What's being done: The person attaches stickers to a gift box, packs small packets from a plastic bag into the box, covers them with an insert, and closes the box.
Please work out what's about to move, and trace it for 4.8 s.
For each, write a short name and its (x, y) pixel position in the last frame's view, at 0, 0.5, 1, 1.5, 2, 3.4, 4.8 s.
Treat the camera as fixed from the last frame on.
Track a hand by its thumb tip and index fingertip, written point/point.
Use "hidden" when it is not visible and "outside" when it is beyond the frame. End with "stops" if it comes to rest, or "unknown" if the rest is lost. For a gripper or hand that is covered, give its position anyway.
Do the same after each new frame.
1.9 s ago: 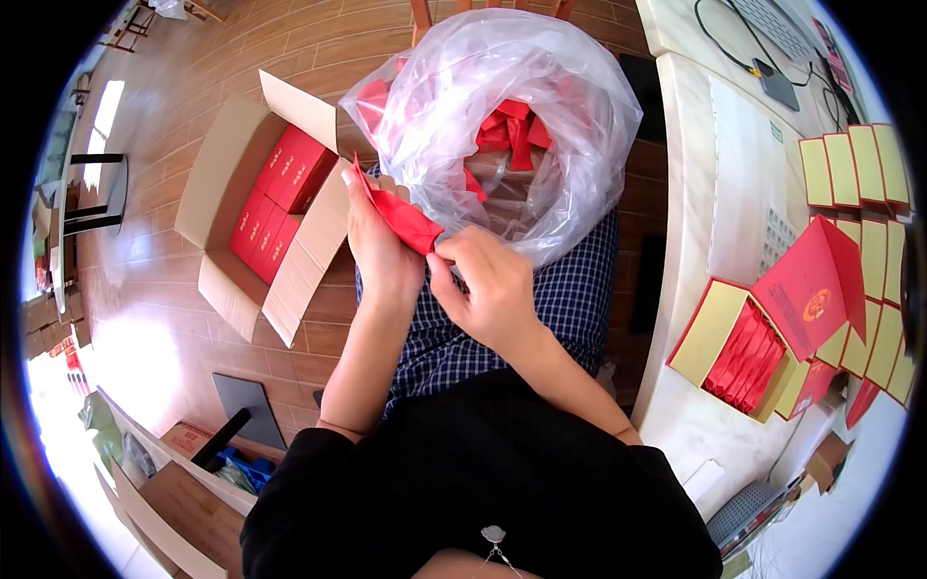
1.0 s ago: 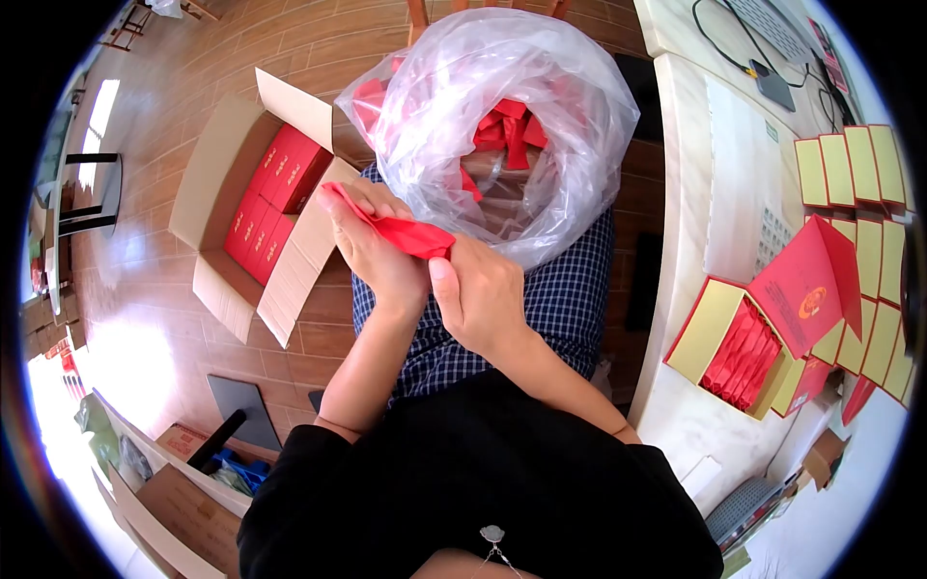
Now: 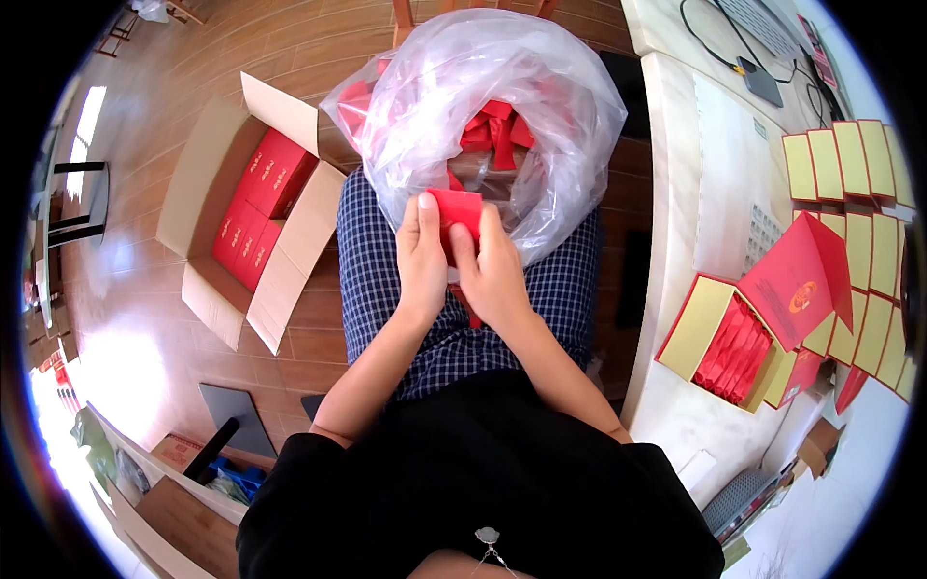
bunch of red foil packets: (456, 217) (468, 180) (475, 185) (458, 241) (431, 238) (468, 243) (770, 385)
left hand: (417, 193)/(446, 196) (421, 208)/(434, 200) (494, 180)/(489, 165) (486, 249)/(453, 206) (451, 229)/(425, 212) (482, 237)/(481, 218) (794, 378)/(791, 340)
right hand: (463, 224)/(471, 208) (479, 148)/(482, 151) (504, 213)/(504, 233) (477, 207)/(479, 200) (476, 202)/(481, 202) (551, 228)/(545, 228) (807, 373)/(791, 356)

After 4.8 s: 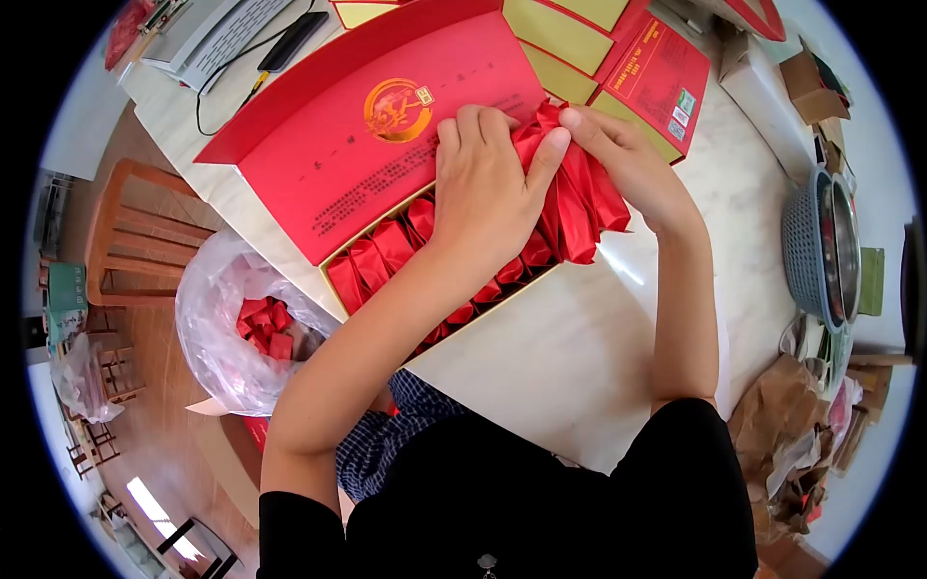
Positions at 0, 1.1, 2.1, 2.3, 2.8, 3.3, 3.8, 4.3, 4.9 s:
bunch of red foil packets: (571, 188) (523, 210) hidden hidden hidden hidden hidden hidden hidden
bunch of red foil packets: hidden hidden hidden hidden hidden (295, 334) (301, 411) (308, 413) (286, 417)
left hand: (566, 143)/(506, 126) (332, 295)/(291, 255) (278, 438)/(272, 431) (293, 457)/(287, 452) (286, 449)/(283, 445) (286, 430)/(281, 425) (303, 415)/(282, 393) (290, 407)/(295, 390) (289, 418)/(279, 401)
right hand: (568, 111)/(548, 126) (516, 152)/(544, 159) (251, 340)/(243, 332) (262, 309)/(247, 304) (257, 317)/(243, 309) (271, 321)/(270, 312) (273, 380)/(283, 390) (273, 376)/(278, 377) (319, 348)/(308, 341)

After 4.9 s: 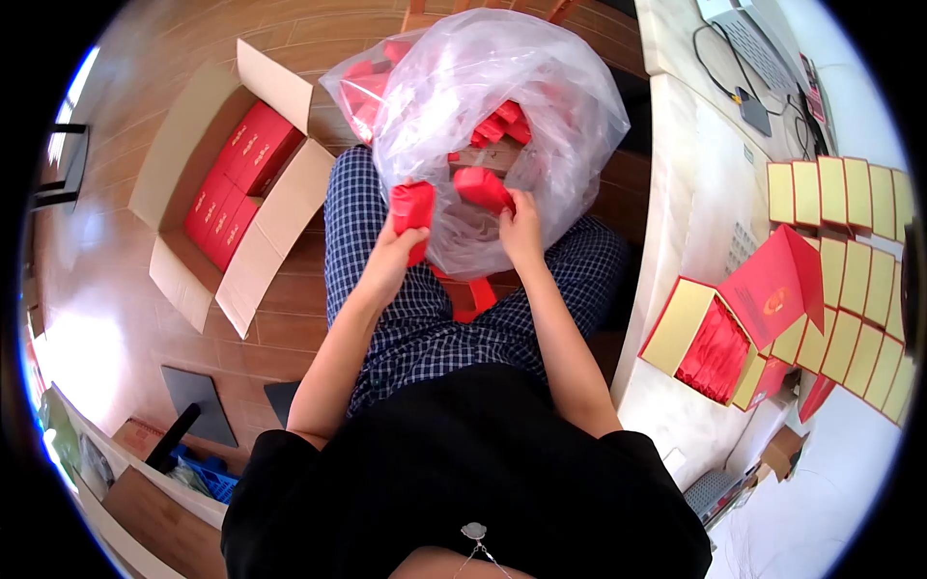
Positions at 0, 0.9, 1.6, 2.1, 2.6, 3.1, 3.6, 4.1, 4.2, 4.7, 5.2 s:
bunch of red foil packets: (411, 217) (448, 233) (455, 224) (411, 242) (498, 243) (438, 284) (390, 344) (420, 309) (429, 300) (496, 276) (767, 432)
left hand: (426, 228)/(418, 193) (447, 212)/(475, 217) (431, 189)/(466, 202) (419, 234)/(415, 202) (510, 265)/(478, 170) (471, 292)/(457, 187) (430, 366)/(430, 266) (450, 334)/(433, 238) (458, 322)/(432, 227) (518, 304)/(491, 201) (693, 436)/(765, 383)
right hand: (502, 212)/(501, 195) (478, 243)/(489, 189) (465, 277)/(481, 262) (456, 267)/(473, 270) (498, 249)/(509, 195) (507, 270)/(501, 252) (463, 325)/(448, 312) (466, 298)/(476, 252) (453, 299)/(473, 227) (571, 257)/(561, 242) (762, 424)/(788, 425)

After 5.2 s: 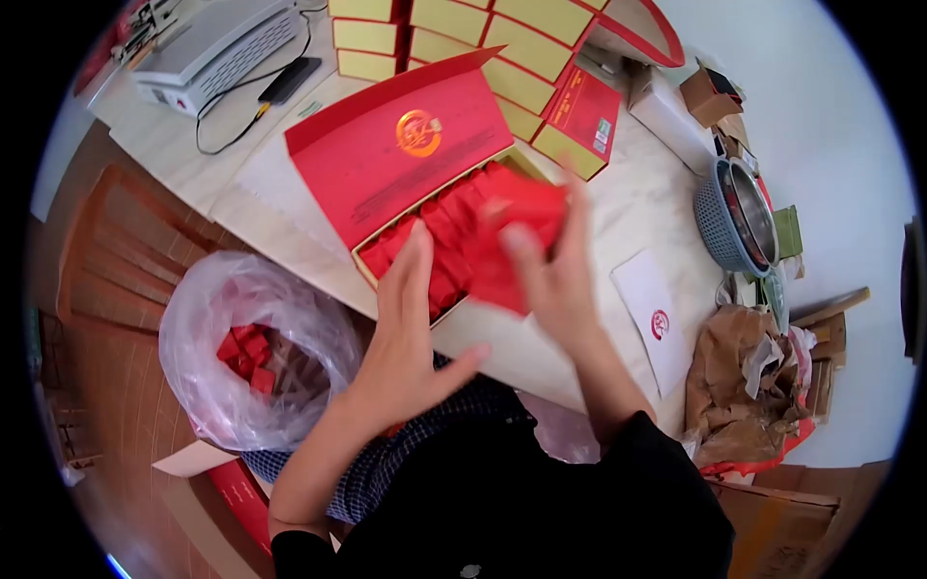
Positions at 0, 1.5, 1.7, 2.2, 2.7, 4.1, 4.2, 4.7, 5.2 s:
bunch of red foil packets: (513, 232) (529, 193) (517, 211) (528, 191) (528, 191) (528, 191) (528, 191) hidden hidden
translucent insert sheet with red logo: (652, 318) (652, 318) (652, 318) (652, 318) (649, 315) (641, 300) (649, 298) (456, 235) (452, 237)
left hand: (480, 344)/(421, 237) (504, 175)/(502, 169) (496, 151)/(495, 139) (496, 242)/(486, 186) (495, 240)/(485, 188) (491, 234)/(484, 187) (479, 214)/(475, 176) (314, 254)/(315, 233) (330, 248)/(319, 222)
right hand: (505, 233)/(556, 159) (516, 154)/(517, 130) (495, 157)/(517, 117) (563, 153)/(563, 142) (646, 304)/(676, 292) (644, 283)/(648, 278) (661, 269)/(663, 261) (459, 298)/(449, 290) (446, 312)/(432, 293)

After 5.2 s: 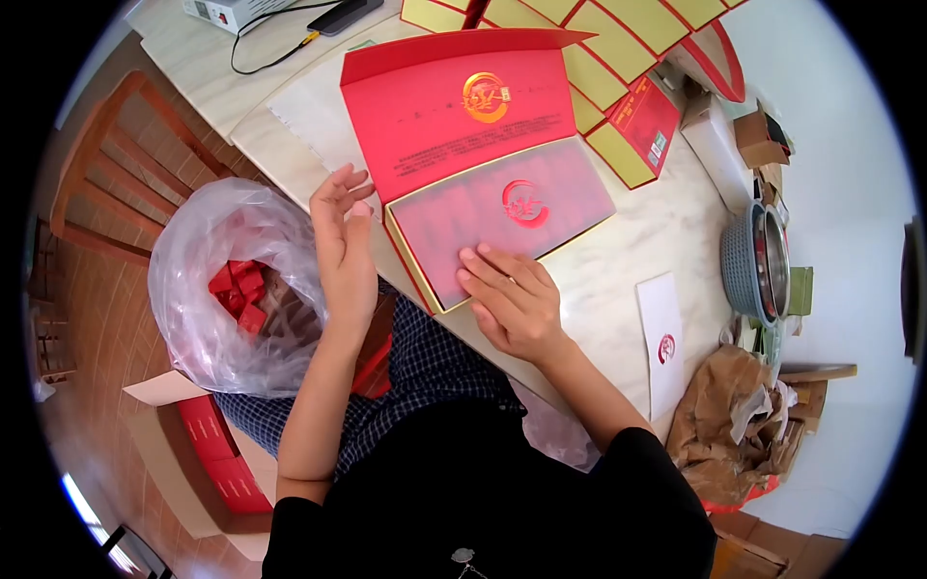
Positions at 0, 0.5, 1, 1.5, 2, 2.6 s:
red gift box with hinged lid: (490, 185) (540, 222) (503, 213) (495, 229) stops
left hand: (364, 199)/(356, 168) (426, 178)/(448, 128) (491, 279)/(515, 218) (342, 187)/(354, 161) (390, 115)/(382, 92) (413, 101)/(410, 80)
right hand: (477, 297)/(467, 273) (729, 239)/(703, 204) (657, 148)/(627, 136) (433, 58)/(434, 49) (425, 116)/(427, 80) (421, 89)/(425, 82)

